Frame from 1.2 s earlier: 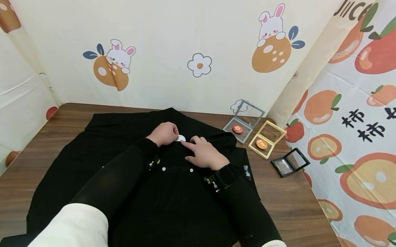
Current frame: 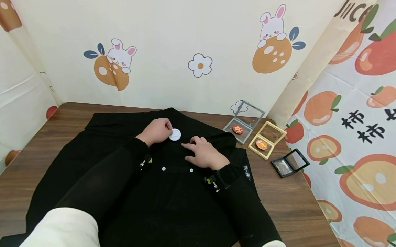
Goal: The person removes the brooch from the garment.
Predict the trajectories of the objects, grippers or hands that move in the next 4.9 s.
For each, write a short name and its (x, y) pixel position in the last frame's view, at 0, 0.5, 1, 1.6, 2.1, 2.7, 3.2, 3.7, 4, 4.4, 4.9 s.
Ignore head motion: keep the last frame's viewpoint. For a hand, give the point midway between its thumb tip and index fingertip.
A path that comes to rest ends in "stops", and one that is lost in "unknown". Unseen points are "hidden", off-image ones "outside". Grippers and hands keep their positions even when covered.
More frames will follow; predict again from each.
round pin brooch with white back: (175, 134) (182, 138) (181, 134) (178, 141) (179, 145) stops
left hand: (170, 132) (176, 136) (175, 136) (171, 143) (172, 147) stops
right hand: (183, 152) (183, 151) (183, 139) (181, 146) (180, 151) (180, 150) (180, 151) (180, 150) stops

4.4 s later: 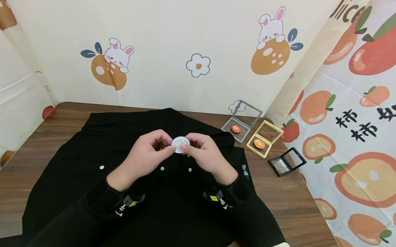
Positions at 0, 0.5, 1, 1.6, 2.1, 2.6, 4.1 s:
round pin brooch with white back: (181, 145) (181, 145) (181, 147) (183, 153) (187, 158) (188, 158) (217, 162)
left hand: (173, 148) (173, 148) (174, 149) (176, 151) (180, 159) (180, 160) (170, 162)
right hand: (180, 147) (181, 148) (181, 151) (181, 152) (186, 158) (186, 158) (215, 165)

